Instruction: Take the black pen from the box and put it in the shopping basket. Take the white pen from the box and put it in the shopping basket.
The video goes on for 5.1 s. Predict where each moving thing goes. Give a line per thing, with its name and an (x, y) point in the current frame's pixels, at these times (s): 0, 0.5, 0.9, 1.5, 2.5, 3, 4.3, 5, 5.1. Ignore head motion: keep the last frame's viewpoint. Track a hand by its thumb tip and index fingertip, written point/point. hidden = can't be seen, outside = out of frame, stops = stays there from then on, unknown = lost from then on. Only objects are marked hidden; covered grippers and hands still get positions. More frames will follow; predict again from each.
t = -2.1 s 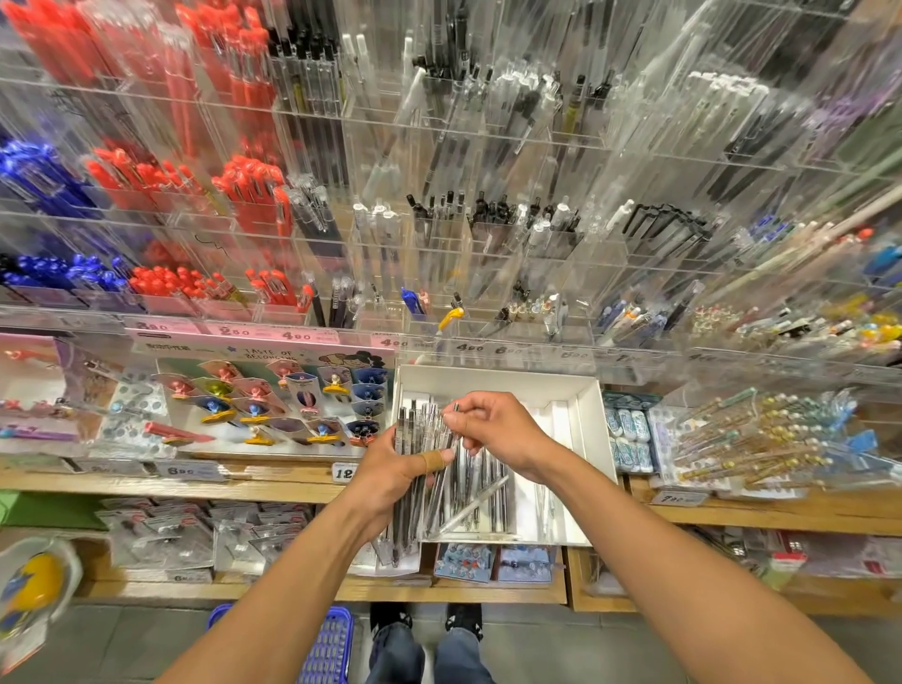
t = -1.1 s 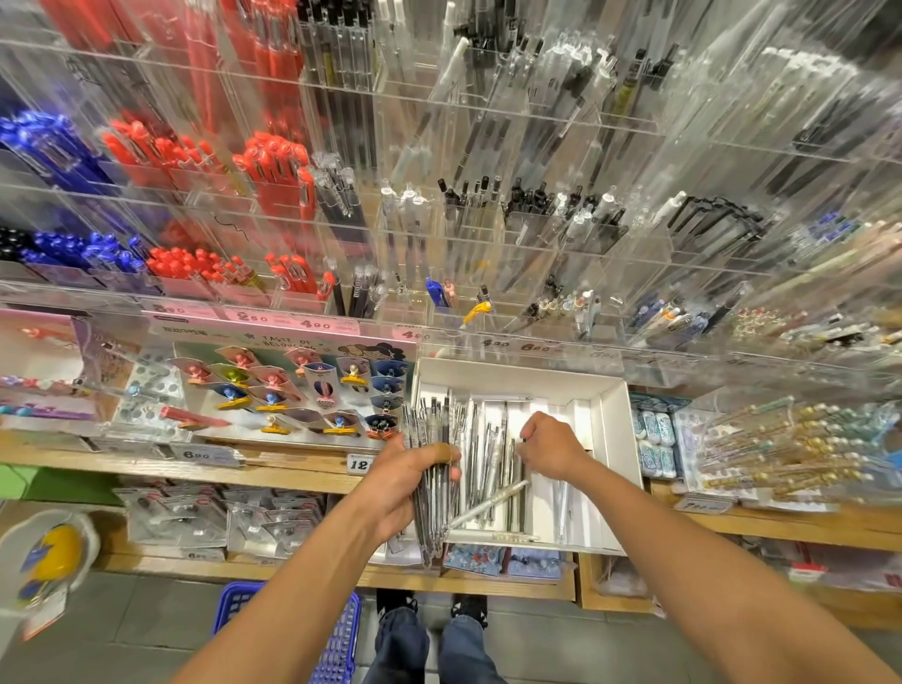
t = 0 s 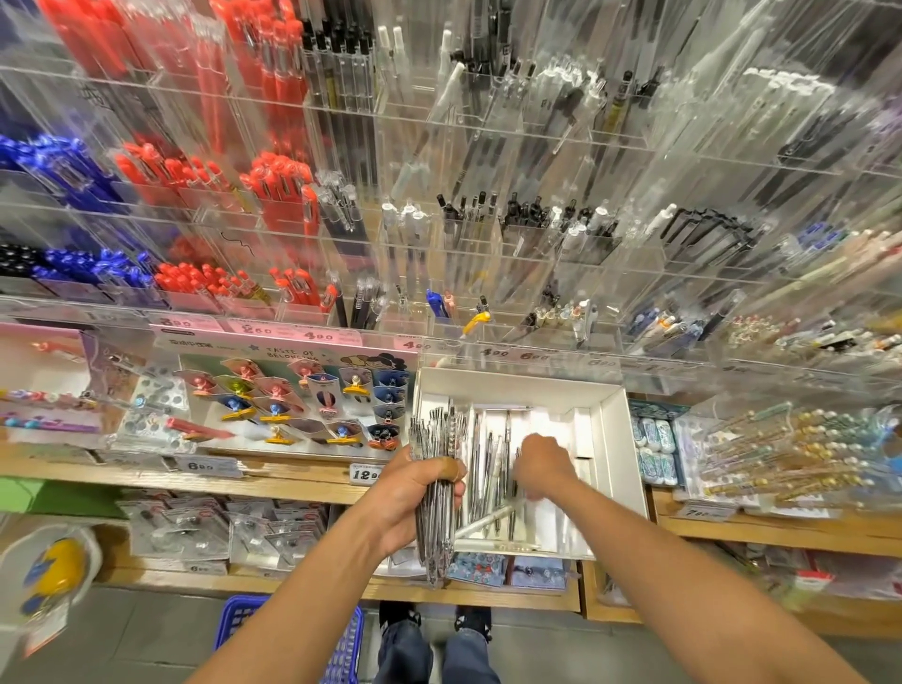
bunch of black pens: (437, 491) (430, 492) (425, 491) (375, 542) outside outside (301, 641) stops
black pen: hidden (501, 468) (517, 457) (481, 470) outside (299, 647) (290, 632) hidden hidden
left hand: (469, 480)/(460, 462) (459, 480)/(450, 458) (455, 476)/(445, 460) (406, 520)/(399, 495) outside (282, 673)/(272, 679) outside/(268, 676) outside outside
right hand: (521, 477)/(527, 477) (513, 495)/(511, 489) (518, 458)/(518, 459) (474, 454)/(467, 436) outside (295, 647)/(293, 644) (284, 630)/(288, 625) (165, 611)/(163, 641) (176, 582)/(168, 617)

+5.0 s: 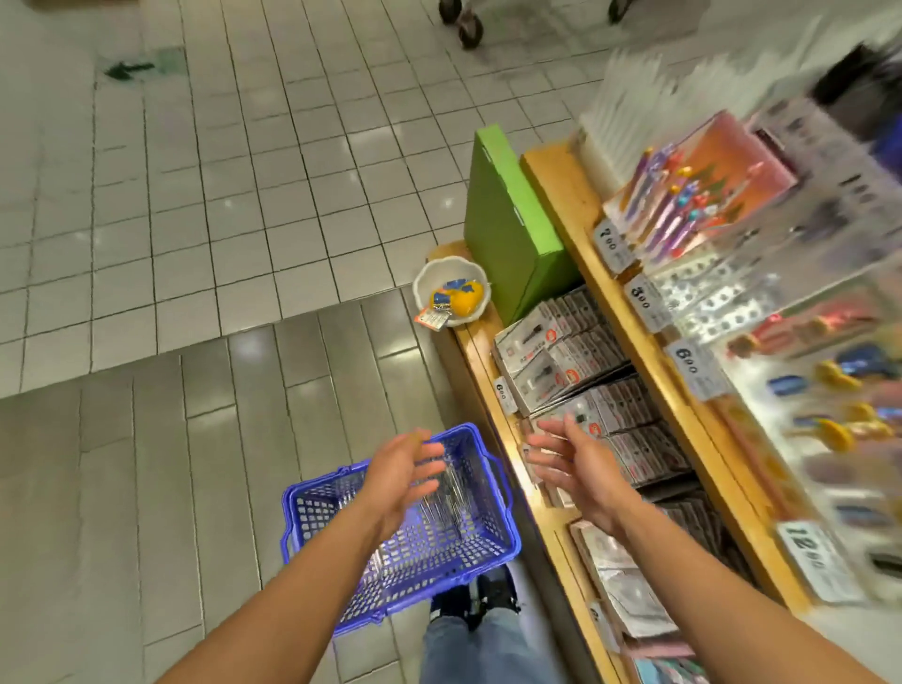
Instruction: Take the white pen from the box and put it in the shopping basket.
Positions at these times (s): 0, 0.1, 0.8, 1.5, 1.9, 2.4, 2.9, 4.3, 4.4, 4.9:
left hand: (421, 434)/(435, 436) (455, 419)/(470, 422) outside outside outside outside outside outside outside outside
right hand: (565, 415)/(533, 427) (640, 422)/(593, 430) outside outside outside outside outside outside outside outside

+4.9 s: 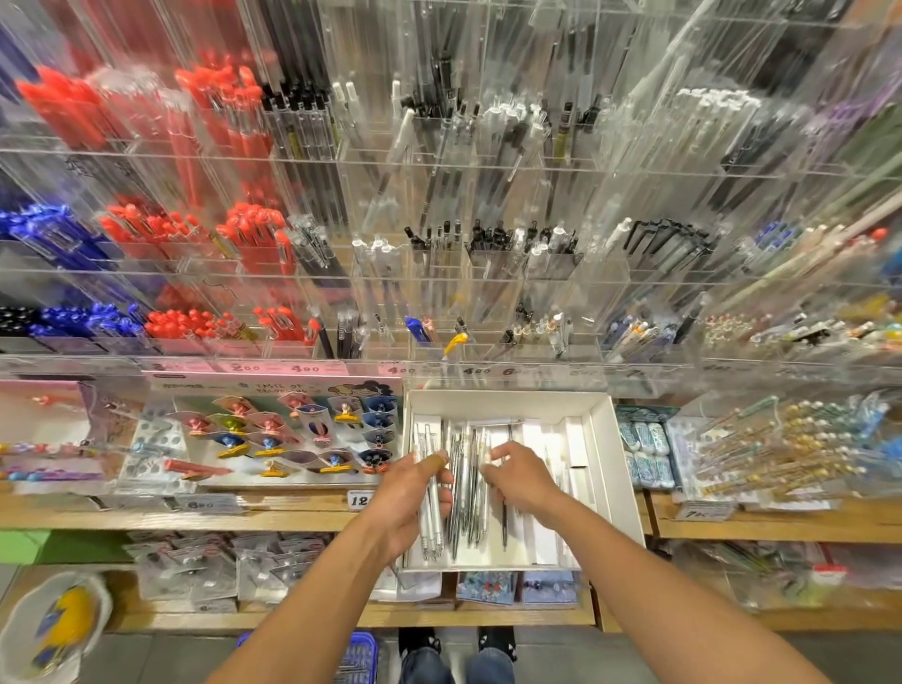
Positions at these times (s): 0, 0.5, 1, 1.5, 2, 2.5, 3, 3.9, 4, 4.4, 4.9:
left hand: (449, 457)/(447, 459) (462, 436)/(449, 448) (437, 449)/(445, 452) (446, 450)/(448, 451) (451, 465)/(452, 462) (447, 465)/(446, 464) (465, 448)/(447, 459) (449, 465)/(445, 460) (452, 466)/(444, 460) (463, 449)/(455, 459) (461, 474)/(464, 471)
right hand: (482, 464)/(489, 460) (441, 471)/(449, 472) (487, 479)/(490, 485) (480, 474)/(486, 489) (476, 443)/(478, 443) (529, 439)/(515, 435) (466, 510)/(465, 506) (460, 476)/(466, 482) (461, 468)/(467, 481) (446, 473)/(454, 469) (567, 499)/(566, 512)

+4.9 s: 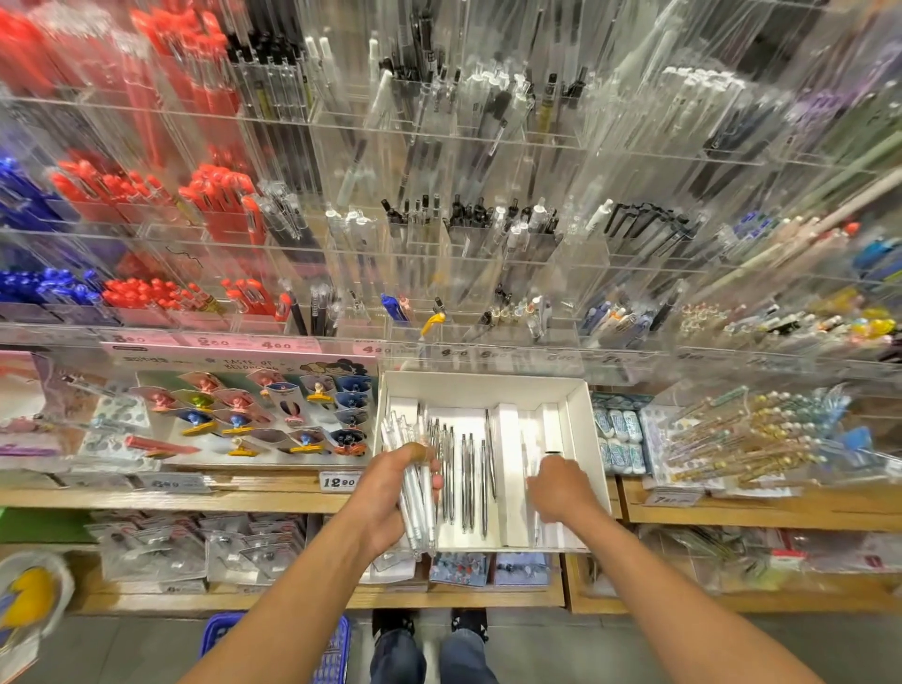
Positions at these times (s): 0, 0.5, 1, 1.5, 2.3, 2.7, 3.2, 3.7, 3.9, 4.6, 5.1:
bunch of white pens: (413, 482) (408, 485) (402, 487) (373, 495) (384, 497) (414, 503) (402, 503) (402, 505) (400, 505) (400, 513) (411, 505)
left hand: (435, 455)/(438, 452) (426, 453)/(431, 452) (432, 466)/(435, 469) (406, 480)/(401, 463) (426, 458)/(413, 458) (450, 495)/(432, 469) (430, 494)/(422, 479) (429, 497)/(422, 482) (429, 496)/(422, 481) (430, 500)/(414, 479) (454, 494)/(420, 467)
right hand: (540, 483)/(539, 495) (535, 468)/(536, 482) (400, 486)/(417, 484) (429, 417)/(430, 434) (418, 433)/(422, 419) (445, 438)/(445, 434) (541, 487)/(532, 485) (545, 488)/(539, 472) (544, 467)/(524, 436) (538, 468)/(526, 451) (472, 432)/(476, 424)

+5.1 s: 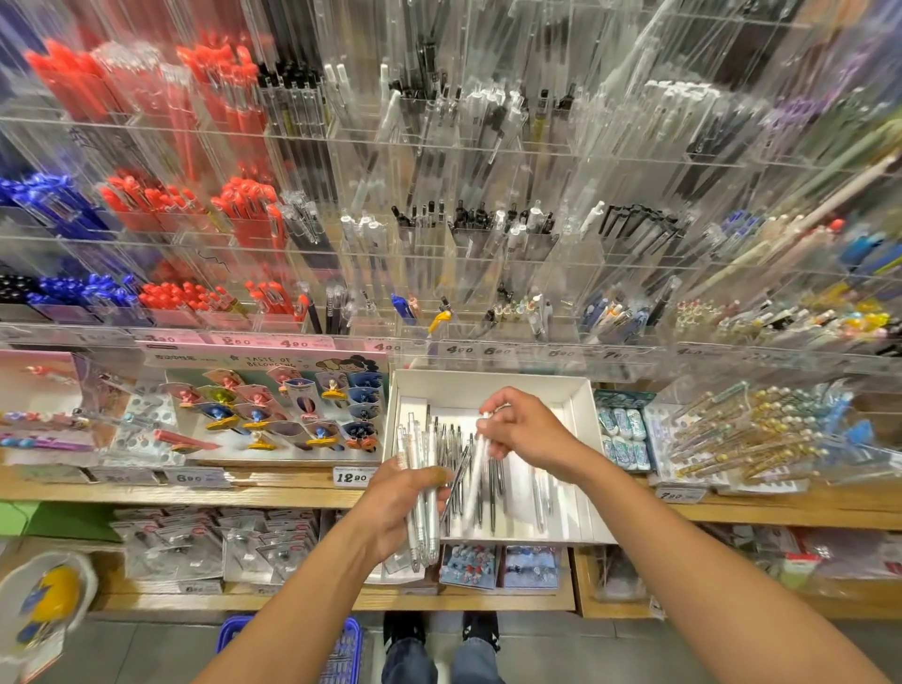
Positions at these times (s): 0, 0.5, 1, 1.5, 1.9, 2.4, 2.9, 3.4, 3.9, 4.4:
bunch of white pens: (420, 494) (425, 493) (416, 493) (419, 490) (430, 485) (422, 484) (412, 489) (413, 490) (414, 487) (393, 494)
white pen: hidden hidden hidden (545, 485) (545, 485) (545, 485) (545, 485) (541, 495) (536, 474) (520, 459)
left hand: (460, 480)/(429, 460) (464, 495)/(434, 465) (447, 487)/(424, 463) (459, 481)/(425, 454) (470, 472)/(461, 450) (455, 484)/(428, 458) (444, 483)/(413, 463) (446, 483)/(414, 452) (451, 478)/(424, 456) (431, 486)/(411, 462)
right hand: (478, 424)/(481, 416) (507, 418)/(505, 410) (546, 461)/(538, 448) (507, 429)/(506, 423) (445, 424)/(449, 427) (494, 413)/(493, 413) (555, 451)/(544, 441) (552, 473)/(544, 461) (543, 453)/(556, 431) (516, 453)/(511, 441)

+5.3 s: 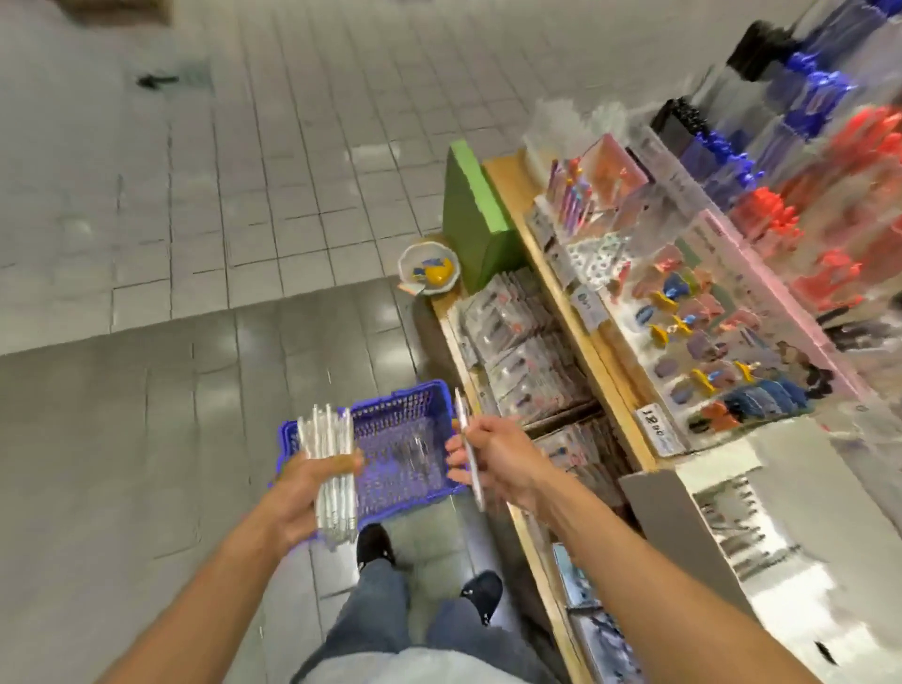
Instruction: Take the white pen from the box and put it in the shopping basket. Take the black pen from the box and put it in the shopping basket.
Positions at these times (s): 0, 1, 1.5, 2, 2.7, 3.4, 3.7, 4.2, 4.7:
bunch of white pens: (331, 475) (316, 485) (337, 468) (339, 464) (345, 478) (345, 478) (345, 478) hidden hidden
white pen: (469, 450) (354, 467) (360, 468) (362, 464) (356, 460) hidden hidden hidden hidden
left hand: (364, 471)/(366, 454) (330, 474)/(304, 477) (331, 469)/(319, 463) (345, 473)/(320, 461) (329, 462)/(329, 463) (323, 368)/(339, 373) (384, 322)/(402, 336) (653, 403)/(664, 414) (762, 468)/(772, 482)
right hand: (459, 433)/(455, 436) (352, 470)/(356, 462) (355, 466)/(361, 463) (365, 473)/(366, 462) (367, 458)/(366, 460) (426, 373)/(406, 378) (515, 358)/(484, 359) (794, 514)/(754, 499) (766, 571)/(757, 569)

